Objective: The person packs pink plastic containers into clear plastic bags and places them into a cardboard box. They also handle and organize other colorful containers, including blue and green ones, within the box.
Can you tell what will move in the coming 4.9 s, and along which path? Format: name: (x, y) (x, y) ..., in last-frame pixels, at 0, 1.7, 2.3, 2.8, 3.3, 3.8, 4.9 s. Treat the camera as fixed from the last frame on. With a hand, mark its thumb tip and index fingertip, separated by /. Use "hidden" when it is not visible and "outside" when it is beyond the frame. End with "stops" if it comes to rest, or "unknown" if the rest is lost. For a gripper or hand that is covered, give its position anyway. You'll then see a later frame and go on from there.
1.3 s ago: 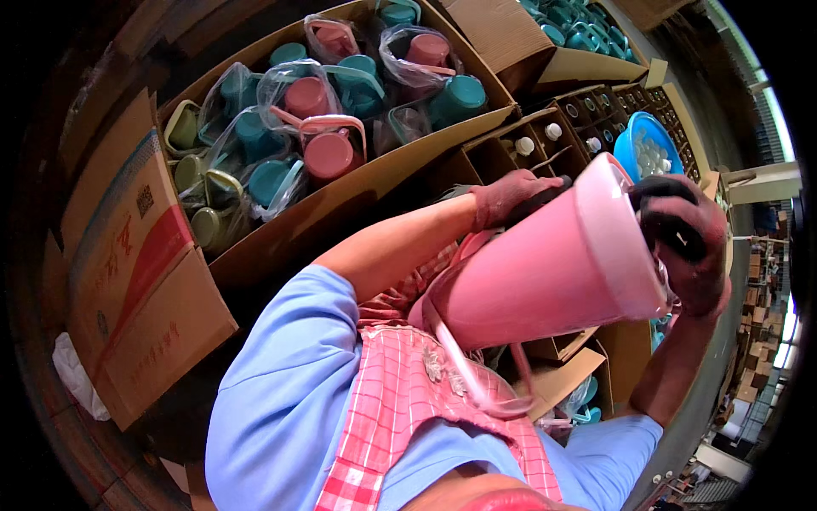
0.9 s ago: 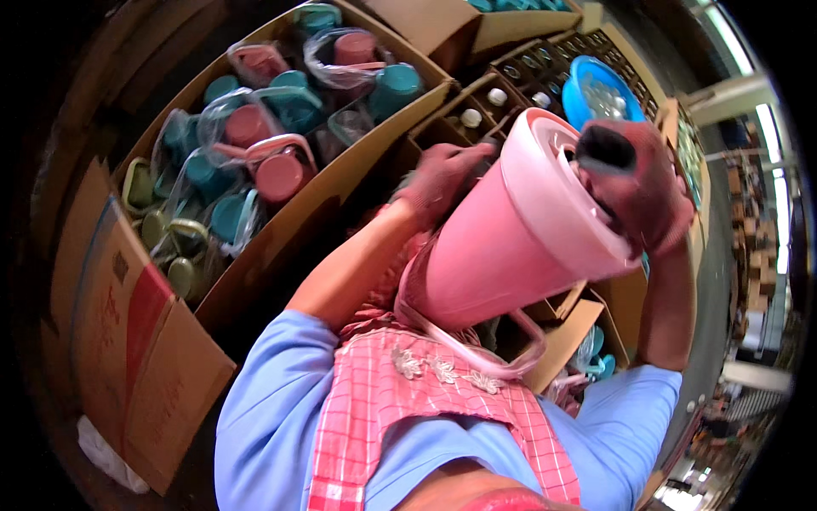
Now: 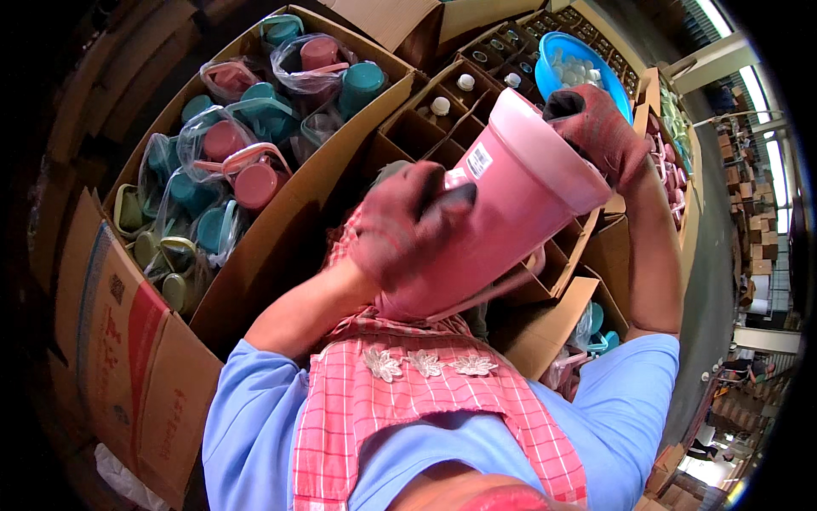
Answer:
pink thermos with barcode label: (492, 211) (410, 119) (430, 152) (430, 152) (441, 206) (418, 191) (307, 135)
pink thermos with cartoon print: (257, 187) (257, 187) (257, 187) (257, 187) (257, 187) (257, 187) (235, 177)
clear plastic bag: (319, 128) (331, 111) (421, 77) (423, 115) (412, 108) (412, 159) (299, 108)
left hand: (461, 204)/(443, 173) (302, 124)/(297, 119) (340, 101)/(345, 77) (333, 159)/(335, 145) (384, 169)/(384, 159) (331, 214)/(328, 150) (225, 143)/(210, 138)
right hand: (544, 124)/(548, 117) (449, 60)/(431, 61) (515, 116)/(501, 107) (514, 206)/(492, 186) (505, 315)/(512, 293) (562, 273)/(594, 199) (369, 115)/(362, 110)

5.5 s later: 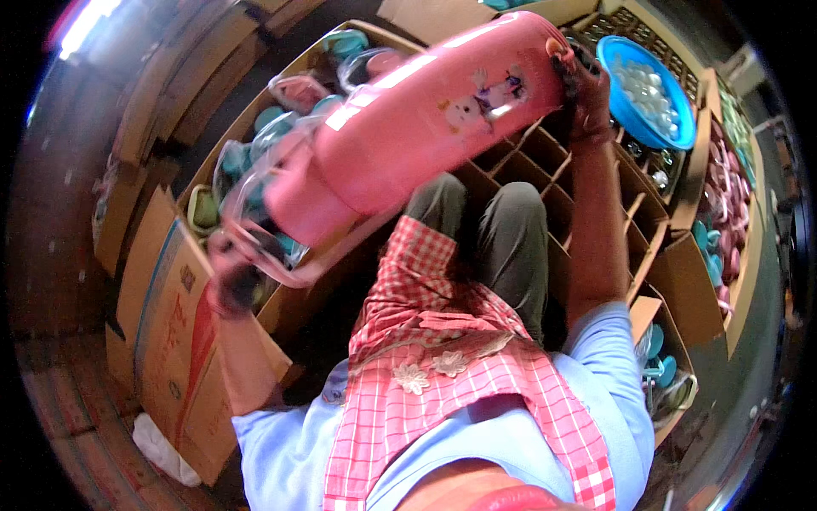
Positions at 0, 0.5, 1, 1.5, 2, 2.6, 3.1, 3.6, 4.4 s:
pink thermos with cartoon print: (415, 128) (477, 212) (441, 176) (428, 163) (439, 161) (439, 161) (439, 161) (447, 170) (452, 178)
clear plastic bag: hidden hidden hidden (344, 180) (322, 70) (434, 9) (558, 123) (643, 228) (583, 195)
round pink screw-on base cap: hidden hidden hidden hidden (338, 128) (494, 49) (547, 122) (546, 139) (524, 104)
left hand: (239, 246)/(250, 226) (446, 340)/(462, 335) (372, 209)/(368, 209) (345, 185)/(351, 180) outside outside (403, 39)/(412, 36) (426, 91)/(445, 79) (469, 86)/(484, 46)
right hand: (550, 49)/(542, 45) (500, 97)/(499, 108) (451, 95)/(457, 93) (443, 98)/(450, 75) (497, 90)/(483, 92) (544, 97)/(532, 92) (641, 110)/(635, 109) (725, 319)/(723, 326) (546, 139)/(549, 124)

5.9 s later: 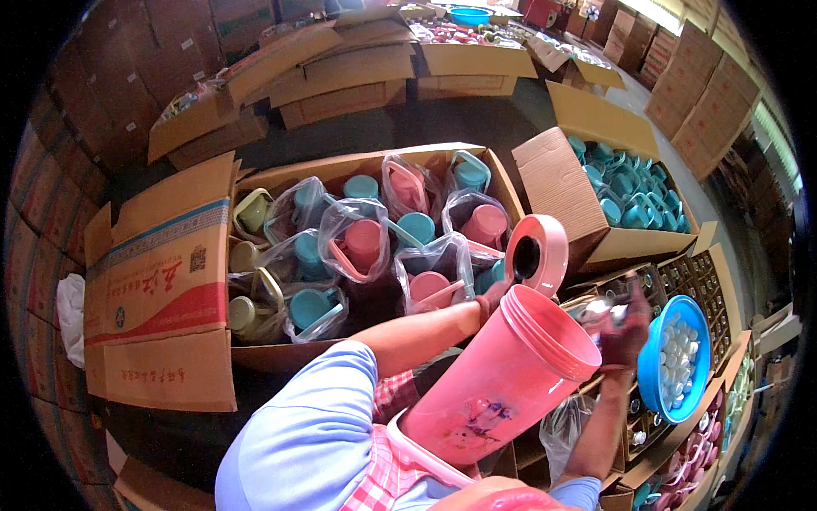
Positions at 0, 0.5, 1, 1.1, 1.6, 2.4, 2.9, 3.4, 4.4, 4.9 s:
pink thermos with cartoon print: (500, 381) (500, 381) (500, 381) (500, 381) (511, 427) (519, 425) (488, 424) (503, 424) (485, 415) (471, 417)
round pink screw-on base cap: (536, 258) (536, 196) (538, 267) (564, 283) (612, 300) (646, 416) (603, 406) (581, 405) (541, 421) (582, 369)
silver glass thermos liner: (590, 313) (613, 261) (581, 351) (576, 373) (575, 373) hidden hidden hidden hidden hidden
left hand: (523, 273)/(537, 281) (556, 221)/(581, 233) (532, 265)/(550, 259) (547, 277)/(561, 269) (541, 256)/(547, 223) (527, 387)/(579, 331) (514, 386)/(575, 339) (565, 374)/(587, 346) (515, 379)/(561, 343) (499, 382)/(543, 340)
right hand: (608, 312)/(628, 275) (656, 337)/(671, 281) (628, 379)/(640, 304) (596, 389)/(598, 336) (609, 365)/(604, 345) (645, 404)/(621, 368) (602, 391)/(601, 361) (636, 401)/(617, 377) (605, 389)/(592, 351) (573, 380)/(567, 358)

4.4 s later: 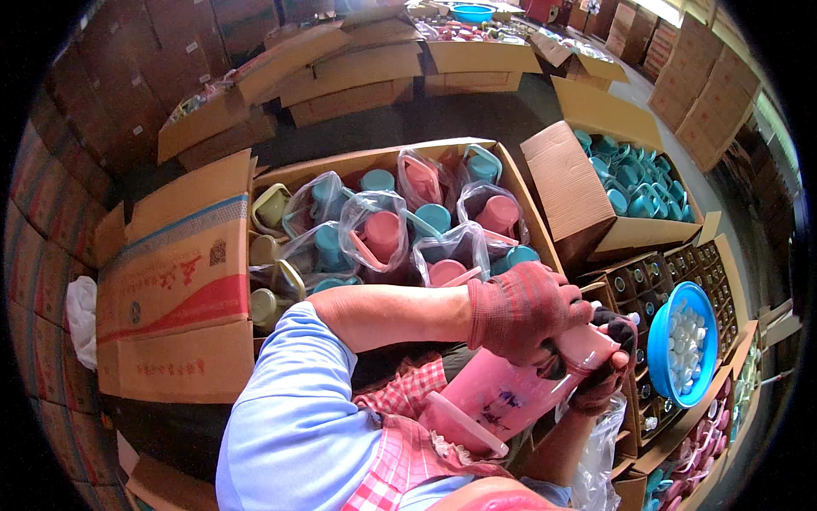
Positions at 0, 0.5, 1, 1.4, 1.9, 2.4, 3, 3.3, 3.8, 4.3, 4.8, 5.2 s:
round pink screw-on base cap: (582, 342) (559, 344) (547, 315) (568, 330) (574, 324) (576, 321) (583, 320) (581, 316) (580, 319) stops
left hand: (538, 354)/(579, 317) (523, 357)/(562, 316) (510, 341)/(564, 294) (537, 344)/(574, 307) (545, 344)/(579, 301) (546, 347)/(583, 299) (556, 343)/(586, 300) (556, 343)/(589, 298) (554, 340)/(585, 297) stops
right hand: (621, 360)/(606, 328) (592, 352)/(584, 334) (538, 322)/(575, 301) (584, 329)/(593, 324) (595, 319)/(599, 316) (594, 321)/(600, 316) (606, 319)/(604, 313) (603, 319)/(602, 313) (600, 321)/(601, 314) (594, 314)/(599, 309) stops

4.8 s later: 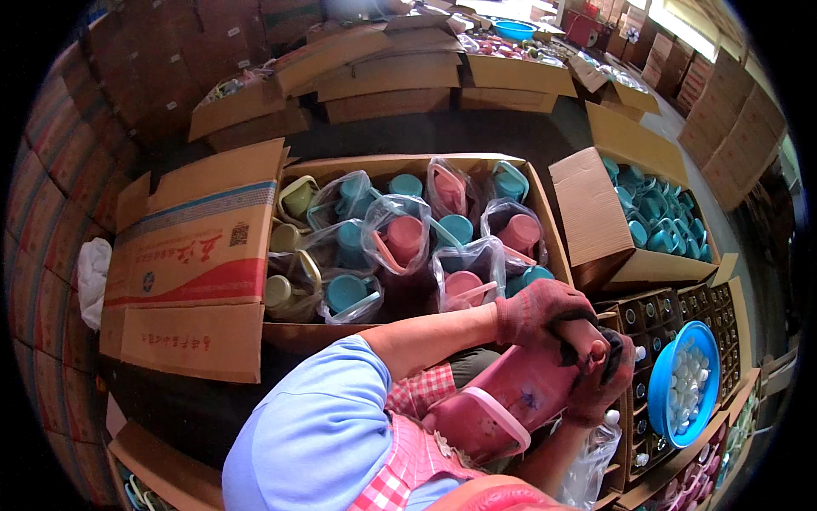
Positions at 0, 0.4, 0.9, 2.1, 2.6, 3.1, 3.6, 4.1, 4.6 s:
pink thermos with cartoon print: (511, 396) (510, 393) (519, 389) (511, 405) (504, 401) (506, 410) (513, 409) (509, 429) (506, 448)
round pink screw-on base cap: (581, 340) (580, 339) (580, 336) (584, 358) (580, 354) (591, 371) (592, 380) (581, 389) (584, 427)
left hand: (556, 360)/(590, 318) (558, 361)/(589, 317) (557, 333)/(584, 306) (556, 367)/(598, 335) (552, 368)/(587, 330) (576, 383)/(594, 351) (579, 394)/(601, 358) (575, 385)/(580, 401) (572, 383)/(579, 401)
right hand: (599, 342)/(604, 340) (598, 339)/(603, 336) (599, 347)/(603, 335) (616, 369)/(603, 363) (628, 370)/(610, 352) (633, 368)/(605, 339) (637, 375)/(602, 345) (599, 402)/(601, 376) (603, 450)/(608, 416)

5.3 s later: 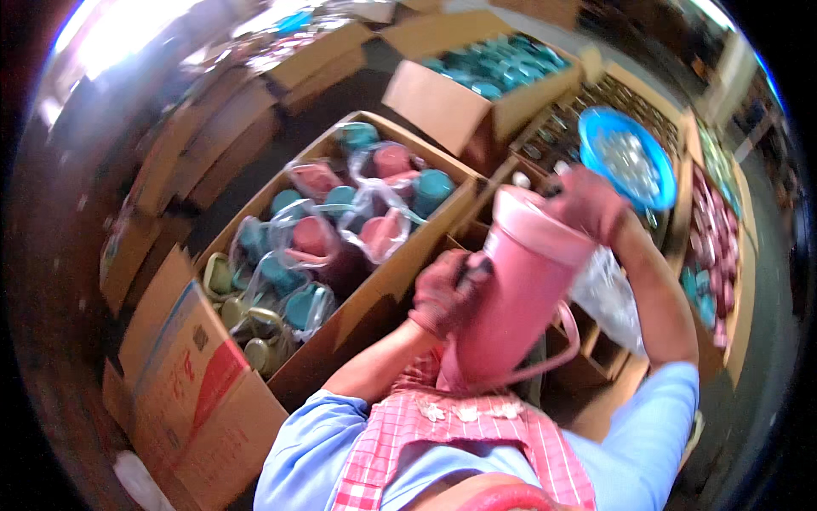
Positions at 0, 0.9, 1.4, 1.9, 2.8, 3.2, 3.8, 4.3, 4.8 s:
pink thermos with cartoon print: (508, 304) (495, 283) (495, 283) (474, 289) (465, 300) (432, 336) (337, 234) (333, 217) (340, 231)
clear plastic bag: (608, 296) (508, 165) (511, 201) (508, 211) (411, 246) (319, 276) (305, 216) (299, 242) (319, 242)
round pink screw-on base cap: (543, 224) (516, 207) (516, 207) (472, 198) hidden hidden hidden hidden hidden
left hand: (474, 265)/(470, 260) (471, 175)/(449, 149) (440, 198)/(436, 183) (417, 276)/(422, 270) (419, 208)/(422, 212) (382, 375)/(363, 325) (318, 263)/(311, 245) (292, 224)/(284, 220) (314, 240)/(311, 232)
right hand: (543, 204)/(553, 194) (553, 192)/(551, 174) (606, 257)/(590, 221) (552, 368)/(543, 327) (587, 369)/(599, 353) (560, 356)/(571, 304) (379, 135)/(375, 116) (383, 70)/(371, 73) (386, 115)/(361, 124)

